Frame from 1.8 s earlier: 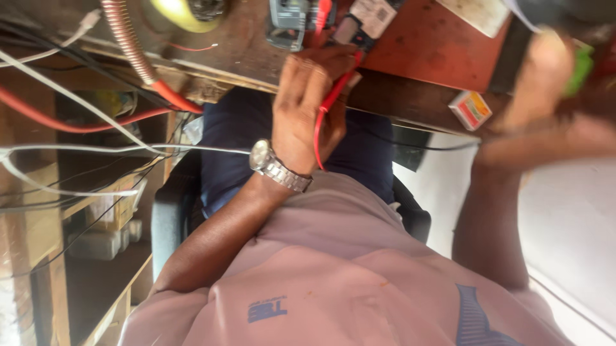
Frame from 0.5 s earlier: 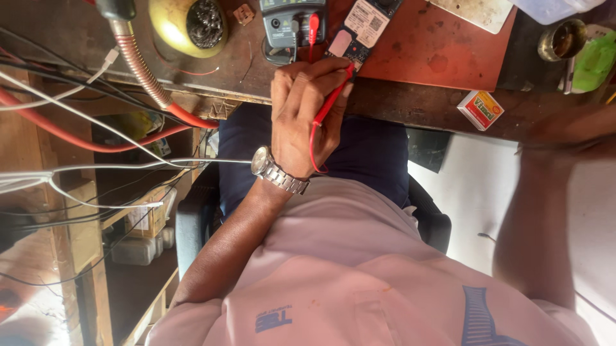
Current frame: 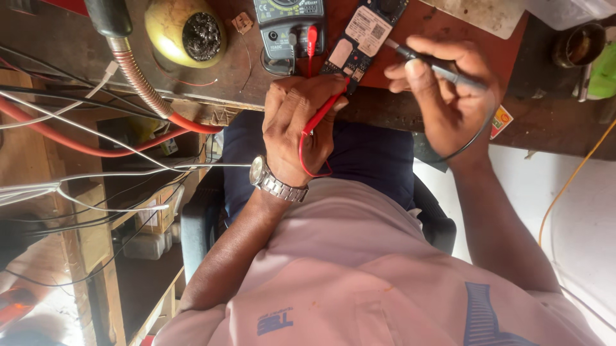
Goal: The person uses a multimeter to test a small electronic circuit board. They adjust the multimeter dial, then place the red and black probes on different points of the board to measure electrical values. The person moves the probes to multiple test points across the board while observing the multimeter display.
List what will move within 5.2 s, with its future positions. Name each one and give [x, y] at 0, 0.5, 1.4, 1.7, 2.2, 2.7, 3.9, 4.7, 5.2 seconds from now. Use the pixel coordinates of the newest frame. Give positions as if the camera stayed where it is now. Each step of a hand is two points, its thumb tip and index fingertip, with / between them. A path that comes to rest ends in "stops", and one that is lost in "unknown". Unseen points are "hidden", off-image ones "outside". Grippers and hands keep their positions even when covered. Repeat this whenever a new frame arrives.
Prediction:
red multimeter probe: [324, 109] [330, 111] [336, 109] [337, 108] [337, 107] [340, 106] [326, 107] [264, 69] [283, 54]
black multimeter probe: [441, 69] [428, 67] [428, 67] [426, 66] [427, 64] [428, 61] [411, 99] [395, 19] outside
grey digital multimeter: [291, 23] [291, 23] [291, 23] [291, 23] [291, 23] [291, 23] [291, 23] [291, 23] [304, 11]
left hand: [343, 95]/[341, 80] [352, 98]/[349, 87] [349, 97]/[352, 85] [352, 97]/[354, 83] [343, 95]/[353, 80] [349, 92]/[354, 78] [347, 91]/[345, 87] [286, 58]/[277, 53] [309, 47]/[300, 49]
right hand: [412, 64]/[416, 46] [394, 67]/[403, 64] [393, 66]/[401, 69] [394, 66]/[400, 68] [396, 65]/[399, 66] [398, 64]/[400, 66] [387, 91]/[396, 86] outside outside

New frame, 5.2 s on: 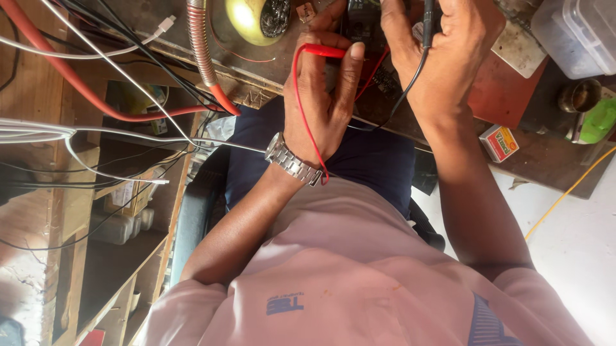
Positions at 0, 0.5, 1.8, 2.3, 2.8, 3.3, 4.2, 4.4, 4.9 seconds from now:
red multimeter probe: [331, 52] [337, 49] [307, 48] [314, 39] [318, 41] [323, 78] [328, 89] [335, 94] [338, 102]
black multimeter probe: [428, 19] [423, 23] [460, 29] [401, 18] [418, 18] [425, 111] [409, 131] [414, 128] [425, 128]
grey digital multimeter: [364, 17] [363, 19] [370, 24] [358, 24] [361, 25] [371, 38] stops
left hand: [359, 51]/[347, 51] [357, 55]/[345, 48] [332, 46]/[332, 32] [341, 41]/[338, 28] [345, 41]/[340, 30] [355, 84]/[345, 71] [361, 91]/[349, 84] [368, 96]/[356, 89] [367, 96]/[364, 99]
right hand: outside/[410, 8] [393, 0]/[413, 13] [445, 2]/[449, 4] outside/[409, 5] outside/[417, 1] [412, 102]/[426, 79] [400, 124]/[405, 114] [401, 118]/[406, 114] [406, 114]/[409, 111]

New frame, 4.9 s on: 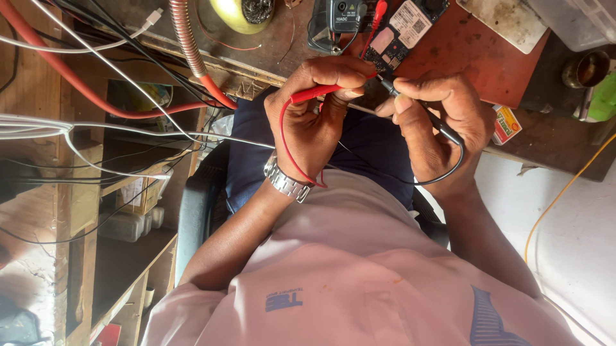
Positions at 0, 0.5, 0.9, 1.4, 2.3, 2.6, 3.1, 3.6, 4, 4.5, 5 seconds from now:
red multimeter probe: [329, 88] [330, 86] [333, 87] [324, 74] [348, 100] [350, 103] [329, 95] [339, 92] [337, 93] [361, 87] [361, 87]
black multimeter probe: [422, 112] [422, 109] [427, 108] [436, 85] [434, 103] [447, 96] [498, 68] [440, 91] [493, 74] [478, 57] [457, 64]
left hand: [359, 81]/[355, 84] [360, 82]/[355, 82] [364, 82]/[358, 83] [351, 76]/[342, 62] [372, 106]/[365, 92] [377, 102]/[365, 95] [357, 95]/[342, 86] [365, 96]/[349, 87] [363, 94]/[347, 87] [384, 82]/[370, 66] [377, 83]/[373, 70]
right hand: [401, 98]/[405, 95] [402, 97]/[408, 96] [412, 98]/[417, 93] [412, 77]/[414, 62] [397, 103]/[406, 98] [412, 93]/[422, 92] [470, 57]/[471, 57] [397, 86]/[411, 88] [458, 63]/[461, 63] [458, 49]/[450, 45] [433, 57]/[441, 62]

